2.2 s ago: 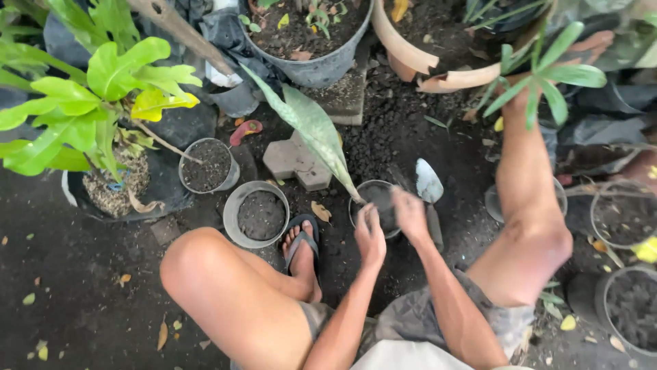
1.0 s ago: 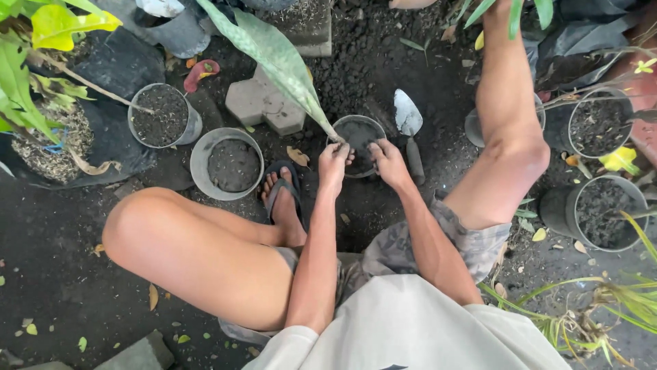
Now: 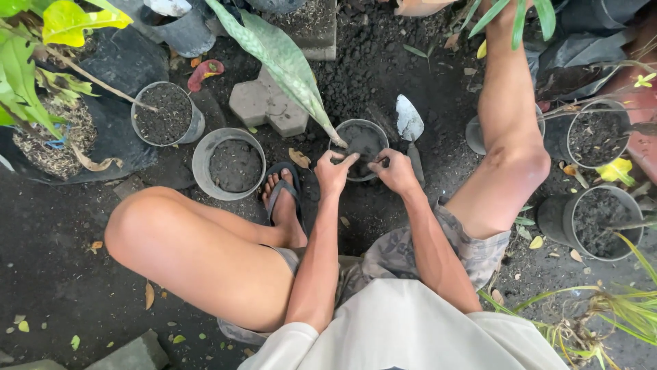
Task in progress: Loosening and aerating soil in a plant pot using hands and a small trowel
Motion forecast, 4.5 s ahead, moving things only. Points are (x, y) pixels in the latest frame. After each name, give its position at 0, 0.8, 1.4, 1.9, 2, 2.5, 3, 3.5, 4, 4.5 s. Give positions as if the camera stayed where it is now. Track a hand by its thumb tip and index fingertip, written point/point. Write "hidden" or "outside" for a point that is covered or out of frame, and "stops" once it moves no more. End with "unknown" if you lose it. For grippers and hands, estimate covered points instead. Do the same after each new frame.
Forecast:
left hand: (354, 157)/(343, 159) (349, 155)/(348, 150) (362, 161)/(360, 155) (350, 158)/(347, 158) (351, 159)/(345, 156) (350, 167)/(347, 163) (341, 162)/(339, 156) (335, 154)/(335, 148) (338, 159)/(336, 152) (374, 148)/(370, 146)
right hand: (374, 164)/(377, 160) (365, 154)/(365, 150) (369, 158)/(370, 157) (376, 162)/(380, 154) (374, 162)/(380, 155) (379, 158)/(375, 147) (385, 125)/(385, 119) (346, 113)/(344, 96) (378, 119)/(385, 113) (382, 136)/(373, 142)

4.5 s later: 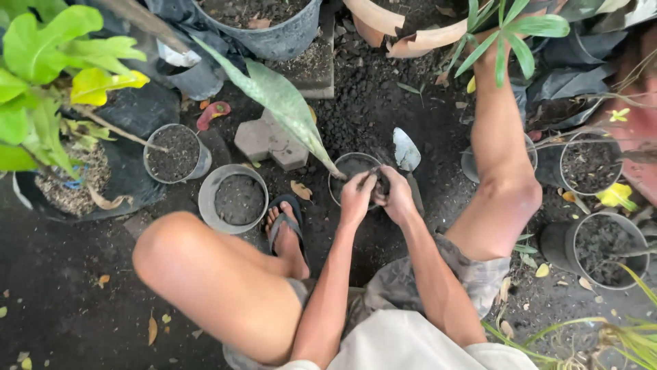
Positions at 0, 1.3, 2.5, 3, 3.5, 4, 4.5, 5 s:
left hand: (377, 178)/(374, 175) (342, 191)/(337, 182) (351, 179)/(352, 170) (343, 187)/(345, 178) (361, 183)/(361, 177) (371, 189)/(370, 182) (352, 187)/(347, 188) (364, 196)/(362, 192)
right hand: (384, 165)/(377, 172) (371, 194)/(371, 186) (377, 180)/(375, 181) (385, 179)/(385, 171) (372, 186)/(369, 178) (376, 186)/(376, 179) (380, 178)/(386, 180) (381, 183)/(378, 175)

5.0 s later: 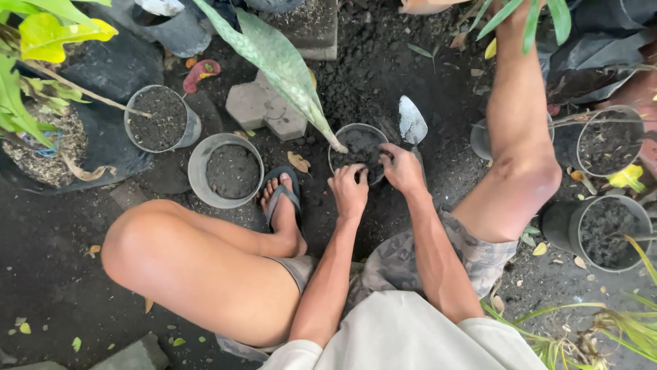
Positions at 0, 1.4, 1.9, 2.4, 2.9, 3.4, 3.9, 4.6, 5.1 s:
left hand: (366, 171)/(364, 167) (346, 154)/(353, 158) (329, 155)/(330, 153) (330, 161)/(316, 153) (327, 158)/(319, 151) (330, 159)/(322, 154) (337, 158)/(327, 152) (379, 163)/(383, 159) (375, 162)/(372, 160)
right hand: (385, 158)/(382, 149) (376, 157)/(375, 150) (405, 131)/(405, 127) (319, 121)/(337, 94) (323, 137)/(338, 104) (328, 129)/(329, 112) (374, 103)/(380, 91) (381, 176)/(383, 171) (376, 178)/(380, 166)

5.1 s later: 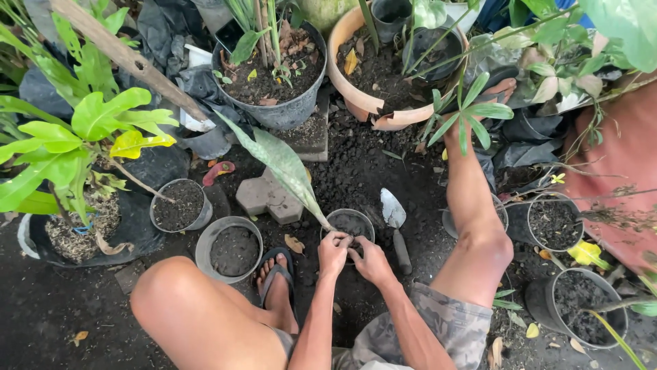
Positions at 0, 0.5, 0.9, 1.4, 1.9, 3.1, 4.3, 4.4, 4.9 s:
left hand: (350, 239)/(348, 238) (333, 232)/(343, 233) (341, 235)/(342, 225) (343, 230)/(345, 222) (349, 233)/(349, 232) (357, 235)/(356, 231) (338, 233)/(342, 224) (349, 232)/(349, 228) (347, 226)/(340, 228)
right hand: (349, 250)/(353, 241) (364, 234)/(363, 240) (364, 242)/(362, 238) (353, 238)/(356, 240) (352, 237)/(353, 235) (356, 239)/(357, 237) (357, 231)/(349, 232) (357, 232)/(354, 232) (359, 230)/(357, 228)

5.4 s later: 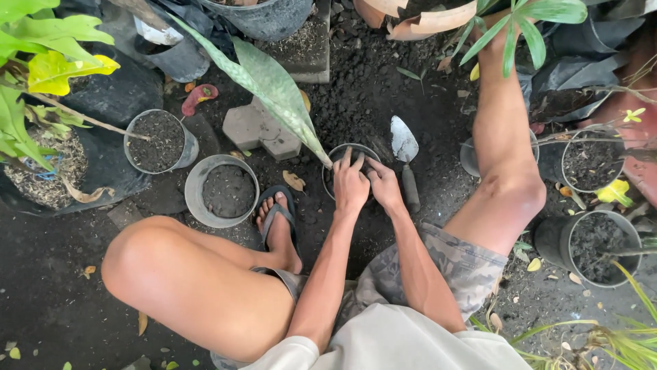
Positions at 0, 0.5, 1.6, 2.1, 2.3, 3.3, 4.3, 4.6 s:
left hand: (358, 172)/(364, 155) (378, 172)/(372, 165) (353, 162)/(346, 155) (353, 164)/(352, 163) (350, 160)/(347, 154) (303, 172)/(309, 162) (308, 167)/(308, 165) (315, 166)/(313, 164)
right hand: (371, 172)/(366, 158) (380, 161)/(375, 163) (389, 168)/(388, 156) (411, 157)/(403, 157) (400, 169)/(407, 157) (403, 157)/(401, 156) (355, 158)/(356, 151) (347, 158)/(339, 149)

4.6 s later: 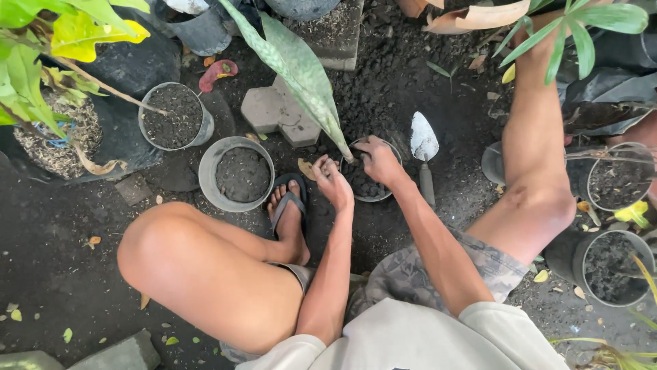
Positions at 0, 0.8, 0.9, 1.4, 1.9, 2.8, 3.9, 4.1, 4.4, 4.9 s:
small metal trowel with dark handle: (425, 153) (425, 153) (425, 153) (425, 153) (421, 146) (430, 150) (435, 172) stops
left hand: (329, 159)/(327, 157) (330, 164)/(327, 160) (329, 164)/(327, 160) (328, 164)/(327, 159) (331, 164)/(328, 158) (335, 163)/(329, 156) (370, 179)/(371, 175) (365, 179)/(361, 175) (355, 172)/(354, 166) (362, 174)/(364, 167)
right hand: (363, 153)/(356, 143) (354, 114)/(353, 93) (358, 121)/(355, 104) (359, 126)/(365, 108) (376, 143)/(379, 133) (392, 140)/(399, 141) (376, 181)/(376, 173) (384, 178)/(384, 166) (387, 170)/(395, 166) (388, 173)/(388, 169)

